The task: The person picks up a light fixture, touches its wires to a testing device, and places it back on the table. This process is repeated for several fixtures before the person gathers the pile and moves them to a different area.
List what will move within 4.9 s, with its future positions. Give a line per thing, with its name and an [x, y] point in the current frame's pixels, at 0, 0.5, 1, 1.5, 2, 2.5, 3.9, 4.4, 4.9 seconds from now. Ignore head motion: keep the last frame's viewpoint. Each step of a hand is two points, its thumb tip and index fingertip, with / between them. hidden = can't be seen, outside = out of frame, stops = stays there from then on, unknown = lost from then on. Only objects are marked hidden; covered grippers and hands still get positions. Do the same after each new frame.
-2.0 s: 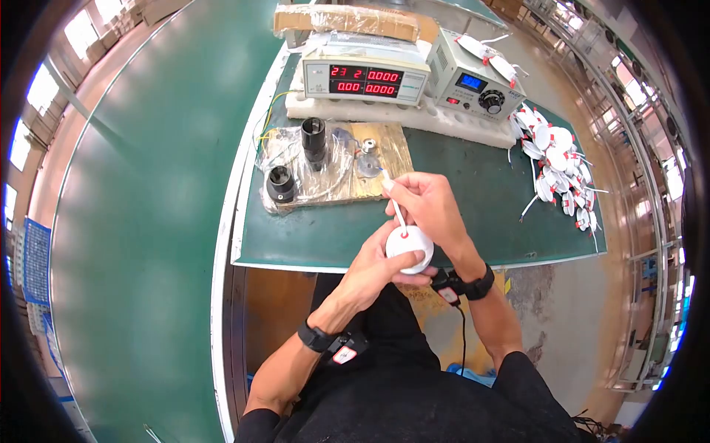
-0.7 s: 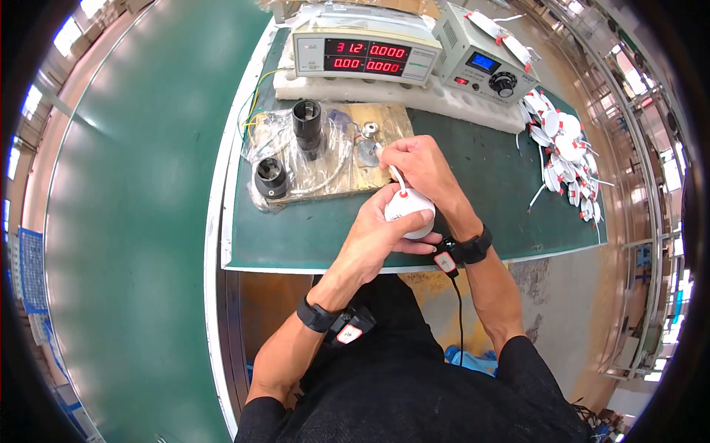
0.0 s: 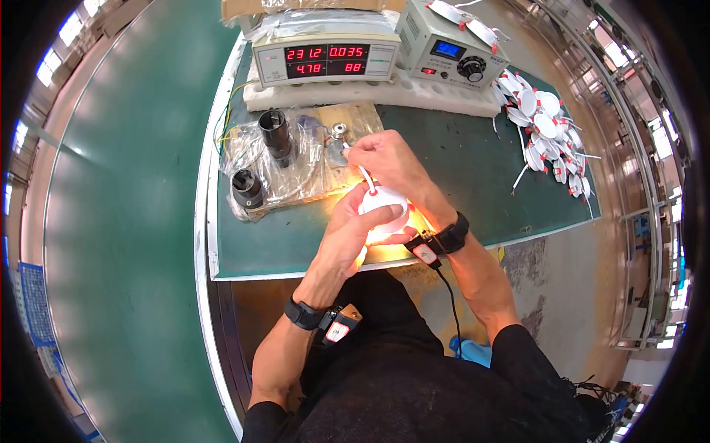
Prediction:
white round downlight with red clips: [384, 213] [384, 213] [384, 214] [383, 215] [201, 340] hidden outside stops
white round downlight with red clips: [534, 158] [534, 158] [534, 158] [534, 158] [534, 158] [528, 171] [419, 267] [391, 220] [391, 214]
left hand: [399, 207]/[396, 188] [401, 204]/[398, 188] [398, 207]/[397, 189] [396, 204]/[399, 190] [183, 322]/[184, 310] [134, 392]/[114, 390] [376, 222]/[385, 216] [403, 219]/[391, 197] [403, 210]/[401, 192]
right hand: [351, 156]/[356, 166] [350, 155]/[356, 165] [349, 155]/[355, 166] [351, 156]/[355, 167] [499, 154]/[493, 149] [519, 171]/[520, 167] [397, 221]/[391, 227] [359, 165]/[364, 179] [358, 158]/[367, 173]

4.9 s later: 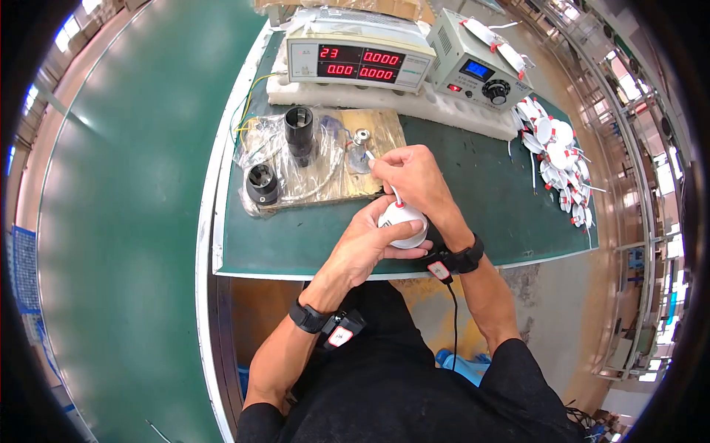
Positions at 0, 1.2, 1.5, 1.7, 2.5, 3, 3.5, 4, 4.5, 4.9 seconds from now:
white round downlight with red clips: [403, 226] [400, 223] [401, 222] [400, 222] [398, 222] [317, 265] hidden hidden hidden hidden
bunch of white downlights: [548, 137] [548, 137] [548, 137] [548, 137] [548, 137] [548, 137] [548, 137] [548, 137] [548, 137] [547, 164]
left hand: [421, 225]/[419, 207] [424, 222]/[424, 204] [423, 219]/[422, 203] [422, 220]/[422, 205] [416, 218]/[421, 206] [299, 260]/[302, 255] [136, 411]/[117, 397] [589, 271]/[562, 239] [566, 108]/[544, 87] [562, 149]/[545, 130]
right hand: [380, 167]/[387, 183] [382, 167]/[386, 179] [385, 166]/[389, 181] [383, 167]/[388, 182] [381, 167]/[387, 181] [411, 168]/[408, 183] [595, 240]/[583, 239] [603, 263]/[600, 254] [589, 188]/[602, 189] [575, 189]/[586, 183]

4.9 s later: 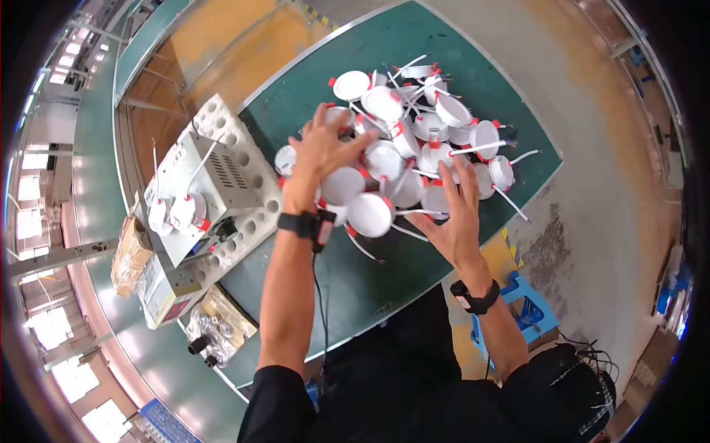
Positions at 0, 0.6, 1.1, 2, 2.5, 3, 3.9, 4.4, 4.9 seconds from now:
bunch of white downlights: [364, 186] [350, 260] [331, 257] stops
white round downlight with red clips: hidden hidden hidden hidden hidden hidden [292, 434] [273, 398] [257, 368]
left hand: [374, 140]/[346, 117] [355, 238]/[338, 216] [351, 345]/[352, 323] [327, 360]/[322, 354] unknown
right hand: [406, 219]/[444, 167] [389, 251]/[411, 207] [479, 274]/[479, 262] [364, 283]/[364, 280] unknown

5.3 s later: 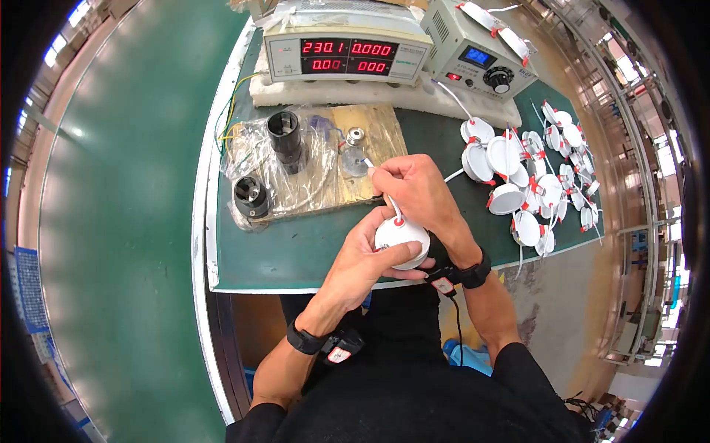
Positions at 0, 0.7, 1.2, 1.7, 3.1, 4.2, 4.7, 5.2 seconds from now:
white round downlight with red clips: [402, 243] [395, 234] [396, 237] [398, 236] [186, 411] hidden hidden hidden
white round downlight with red clips: [506, 199] [506, 199] [506, 199] [506, 199] [500, 198] [382, 374] [397, 354] [405, 293]
left hand: [418, 246]/[413, 217] [414, 240]/[408, 203] [418, 239]/[414, 212] [421, 237]/[414, 211] [168, 399]/[170, 393] [287, 301]/[303, 302] [314, 286]/[333, 289] [408, 282]/[395, 236]
right hand: [377, 175]/[387, 194] [371, 166]/[386, 183] [371, 166]/[385, 183] [372, 169]/[382, 183] [514, 187]/[521, 177] [339, 347]/[337, 341] [366, 309]/[363, 321] [393, 218]/[382, 235]

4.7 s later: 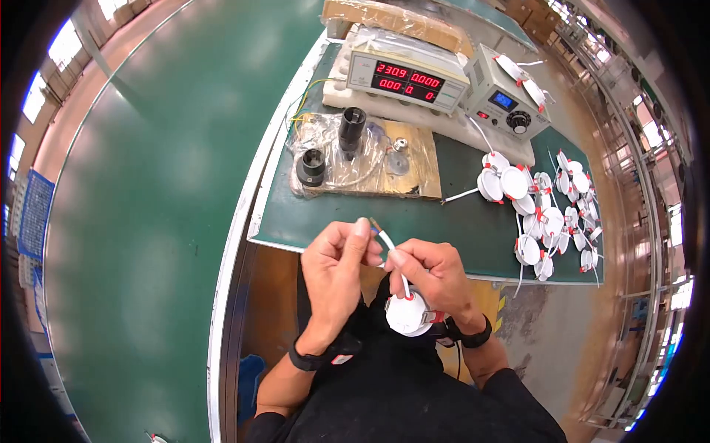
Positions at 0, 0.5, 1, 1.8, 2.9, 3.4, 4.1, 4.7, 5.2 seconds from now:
white round downlight with red clips: [409, 313] [421, 268] [415, 241] [420, 229] [417, 228] [417, 228] [415, 228] [368, 243] hidden
left hand: [363, 223]/[373, 234] [429, 246]/[421, 219] [425, 231]/[428, 222] [432, 224]/[436, 212] [435, 222]/[436, 211] [436, 221]/[437, 213] [433, 225]/[435, 213] [365, 218]/[373, 215] [135, 364]/[122, 363]
right hand: [395, 256]/[389, 271] [425, 195]/[413, 210] [410, 173]/[401, 181] [410, 164]/[413, 182] [408, 164]/[409, 180] [408, 165]/[409, 179] [408, 164]/[409, 178] [434, 169]/[431, 185] [481, 200]/[478, 187]

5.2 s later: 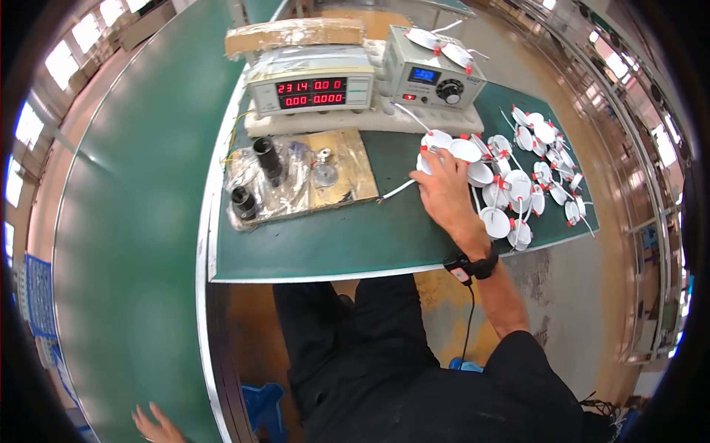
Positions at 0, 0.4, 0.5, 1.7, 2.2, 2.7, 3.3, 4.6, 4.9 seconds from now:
white round downlight with red clips: [433, 165] [425, 204] [424, 205] [363, 277] [365, 247] [360, 229] stops
left hand: [147, 407]/[137, 408] [302, 292]/[292, 270] [327, 268]/[318, 247] [320, 236]/[328, 229] [366, 249]/[370, 224] [363, 225]/[370, 209] [368, 218]/[372, 201] [370, 222]/[376, 207] [370, 222]/[376, 207]
right hand: [425, 186]/[416, 173] [404, 215]/[404, 210] [405, 213]/[401, 208] [335, 232]/[331, 241] [340, 186]/[344, 200] [335, 178]/[347, 191] [337, 179]/[345, 189] stops

